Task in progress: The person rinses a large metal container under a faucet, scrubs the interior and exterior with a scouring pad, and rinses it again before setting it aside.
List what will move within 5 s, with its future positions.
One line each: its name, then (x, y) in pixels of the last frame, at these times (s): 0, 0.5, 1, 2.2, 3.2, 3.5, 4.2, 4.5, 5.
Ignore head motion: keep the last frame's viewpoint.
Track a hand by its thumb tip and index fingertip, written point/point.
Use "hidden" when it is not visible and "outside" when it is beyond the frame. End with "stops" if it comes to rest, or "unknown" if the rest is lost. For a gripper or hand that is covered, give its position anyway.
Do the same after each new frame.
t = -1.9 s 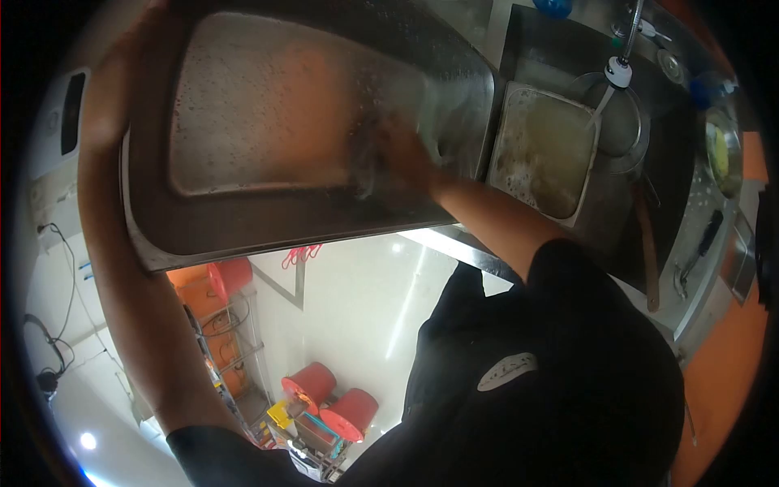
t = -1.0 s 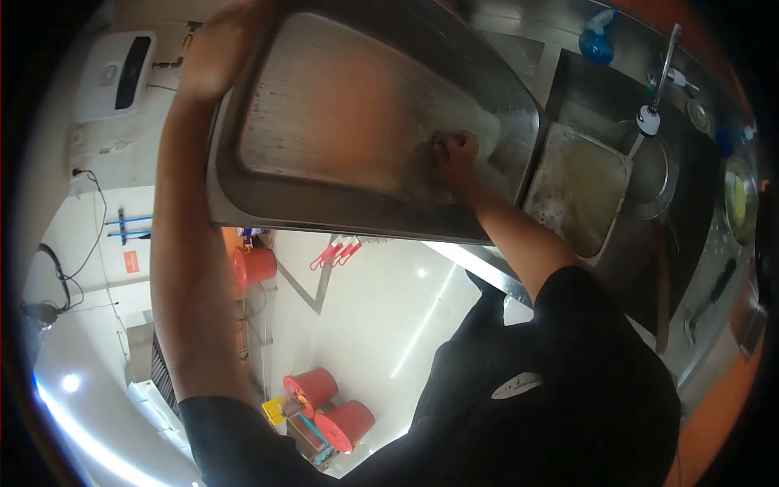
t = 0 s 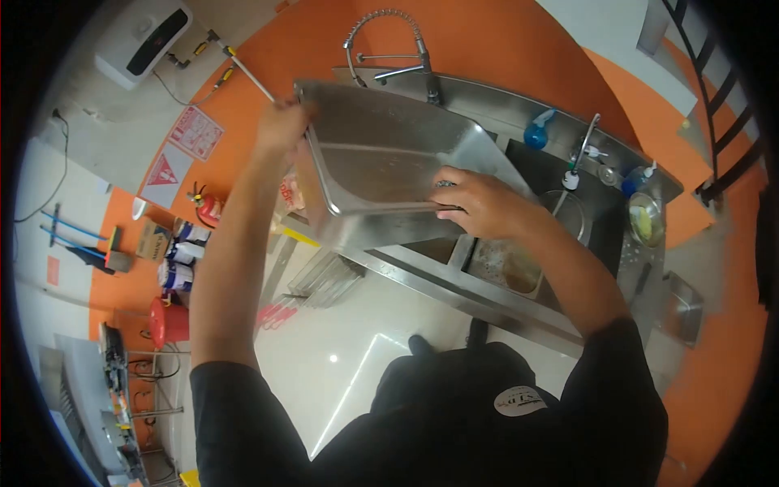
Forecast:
large rectangular steel pan: (396, 164) (427, 208) (450, 202) (447, 184) (451, 189) (460, 189) (463, 190) (460, 184) (501, 181)
steel wool scouring pad: (443, 186) (454, 257) (459, 250) (460, 251) (471, 262) (497, 191) (491, 216) (530, 206) (568, 132)
left hand: (311, 109)/(317, 101) (363, 199)/(363, 184) (380, 224)/(359, 205) (408, 222)/(405, 220) (390, 184)/(383, 172) (399, 176)/(389, 161) (406, 256)/(424, 248) (393, 241)/(408, 235) (458, 166)/(434, 174)
right hand: (444, 210)/(438, 198) (455, 264)/(452, 250) (458, 239)/(464, 243) (461, 262)/(468, 256) (477, 256)/(479, 264) (502, 193)/(506, 196) (490, 222)/(495, 220) (533, 207)/(540, 208) (590, 113)/(585, 113)

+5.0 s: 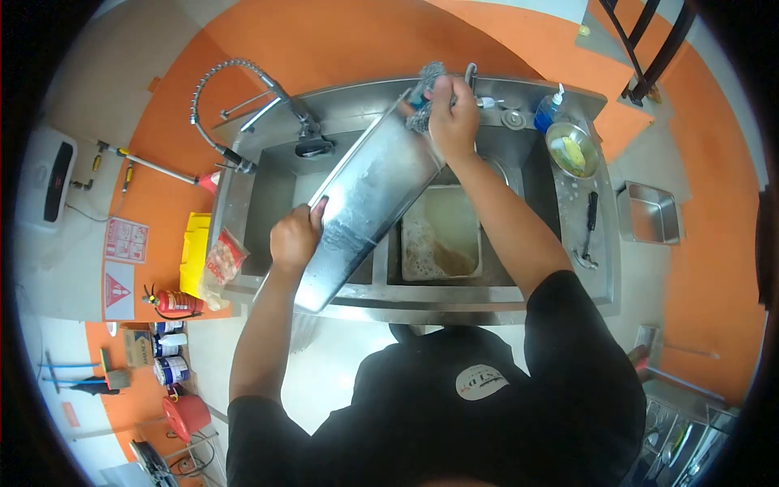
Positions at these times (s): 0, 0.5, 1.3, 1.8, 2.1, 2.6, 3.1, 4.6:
large rectangular steel pan: (365, 201) (361, 198) (346, 173) (376, 201) (373, 203) (380, 203) (323, 236) (315, 247)
steel wool scouring pad: (421, 112) (388, 134) (332, 215) (420, 109) (411, 127) (399, 123) hidden (373, 144)
left hand: (323, 201)/(307, 218) (336, 177)/(327, 201) (312, 153)/(314, 174) (309, 248)/(301, 256) (311, 248)/(301, 254) (303, 269)/(295, 272) (279, 217)/(283, 236) (260, 286)/(270, 278)
right hand: (438, 78)/(435, 79) (376, 145)/(375, 119) (335, 232)/(329, 202) (415, 87)/(406, 95) (408, 120)/(409, 107) (376, 70)/(391, 98) (223, 172)/(250, 171) (367, 123)/(377, 112)

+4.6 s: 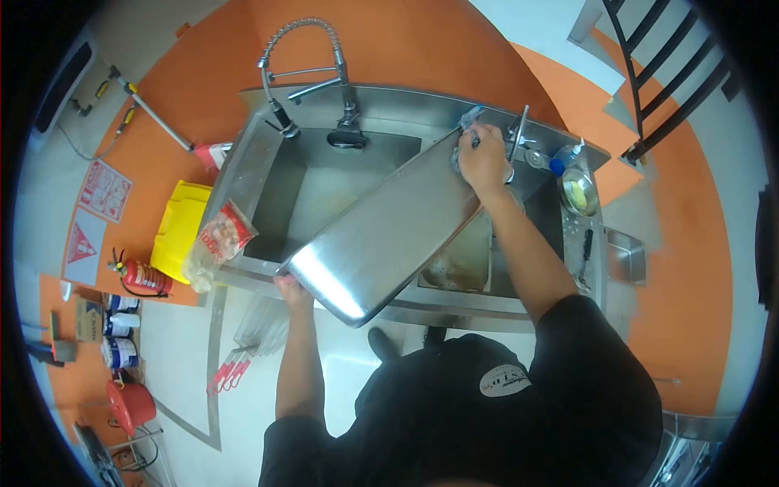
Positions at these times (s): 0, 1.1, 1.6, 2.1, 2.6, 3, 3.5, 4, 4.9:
large rectangular steel pan: (383, 231) (407, 209) (397, 198) (398, 209) (398, 230) (405, 203) (398, 182) (331, 181) (316, 181)
steel wool scouring pad: (465, 149) (475, 118) hidden hidden hidden hidden hidden (319, 119) (423, 190)
left hand: (294, 267)/(301, 261) (328, 262)/(330, 257) (311, 252)/(312, 248) (366, 211)/(351, 215) (440, 179)/(410, 203) (405, 175)/(374, 205) (339, 177)/(346, 209) (257, 234)/(283, 215) (262, 257)/(284, 227)
right hand: (468, 128)/(475, 123) (481, 123)/(483, 113) (473, 95)/(466, 94) (488, 129)/(485, 124) (488, 137)/(472, 140) (502, 120)/(499, 105) (479, 98)/(449, 85) (336, 140)/(328, 106) (400, 200)/(410, 183)

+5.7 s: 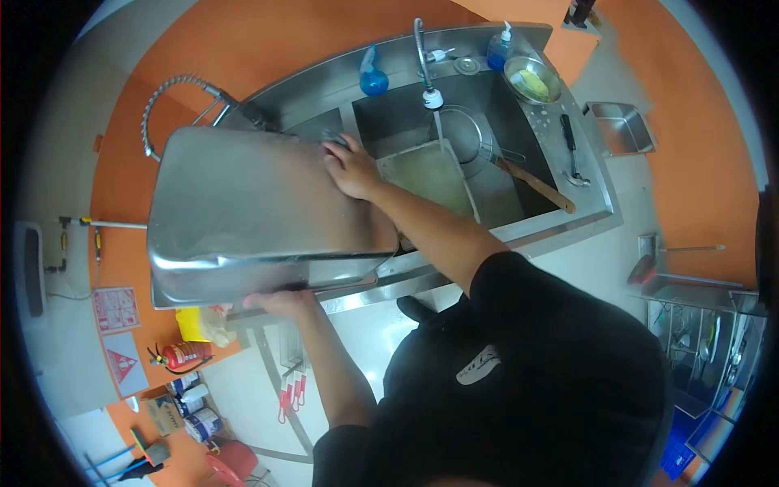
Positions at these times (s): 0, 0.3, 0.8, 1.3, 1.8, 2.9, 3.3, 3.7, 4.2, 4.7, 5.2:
large rectangular steel pan: (268, 213) (272, 198) (282, 145) (308, 145) (301, 150) (308, 139) (308, 182) (277, 170) (282, 174) (279, 183) (342, 184)
flexible faucet with white nozzle: (432, 99) (432, 99) (413, 102) (348, 33) (345, 40) stops
left hand: (242, 301)/(252, 265) (247, 279)/(251, 252) (259, 186)/(268, 203) (280, 158)/(281, 180) (277, 175)/(288, 190) (252, 172)/(270, 194) (261, 173)/(266, 200) (212, 177)/(224, 201) (242, 205)/(249, 206) (267, 263)/(290, 278) (356, 271)/(335, 293)
right hand: (328, 157)/(326, 143) (437, 125)/(434, 124) (413, 107)/(405, 92) (340, 34)/(338, 38) (349, 43)/(338, 42) (347, 81)/(325, 85) (312, 96)/(296, 107) (309, 78)/(300, 76) (299, 99)/(284, 107) (298, 101)/(285, 118) (332, 120)/(325, 135)

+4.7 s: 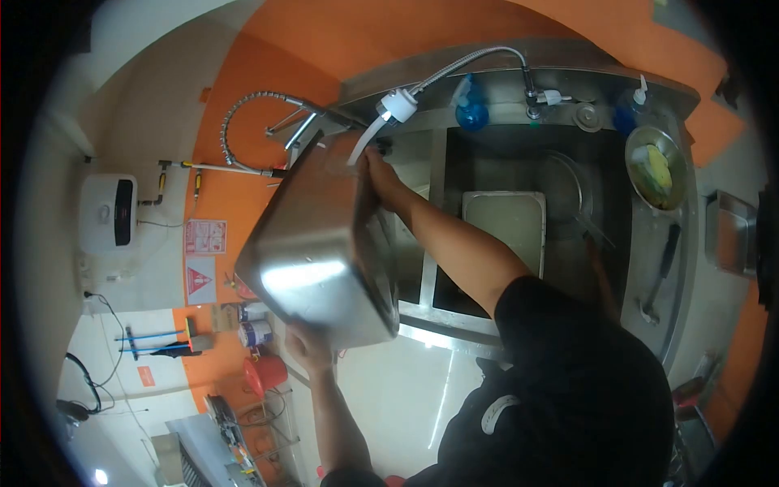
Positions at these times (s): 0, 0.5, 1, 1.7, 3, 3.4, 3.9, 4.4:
large rectangular steel pan: (323, 243) (382, 255) (397, 289) (415, 253) (368, 296) (364, 294) (359, 290) (321, 276)
left hand: (290, 319)/(309, 327) (351, 348)/(336, 350) (436, 353)/(417, 353) (368, 183)/(361, 179) (314, 249)/(322, 245) (335, 238)/(343, 240) (312, 228)/(319, 229) (253, 228)/(259, 228)
right hand: (363, 145)/(357, 152) (402, 166)/(397, 176) (413, 265)/(426, 240) (501, 229)/(496, 201) (493, 347)/(502, 330) (455, 382)/(468, 347) (481, 317)/(495, 309) (453, 264)/(461, 259)

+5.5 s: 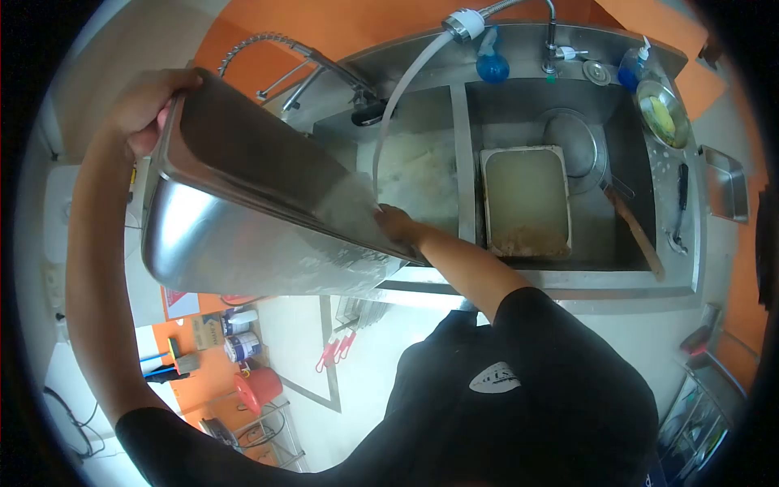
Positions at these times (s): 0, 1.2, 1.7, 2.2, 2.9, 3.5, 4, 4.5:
large rectangular steel pan: (268, 201) (460, 181) (465, 192) (435, 217) (432, 216) (446, 215) (437, 212) (413, 191)
flexible faucet with white nozzle: (465, 24) (465, 24) (465, 24) (465, 24) (465, 24) (476, 39) (482, 57) (482, 57)
left hand: (196, 73)/(194, 87) (367, 159)/(355, 140) (388, 167)/(393, 141) (433, 153)/(423, 125) (376, 153)/(363, 147) (478, 49)/(479, 28) (357, 182)/(352, 152) (310, 179)/(314, 171)
right hand: (371, 207)/(374, 205) (579, 192)/(588, 212) (580, 207)/(587, 210) (528, 208)/(538, 200) (540, 221)/(548, 214) (542, 226)/(549, 212) (548, 229)/(549, 223) (556, 210)/(563, 205)

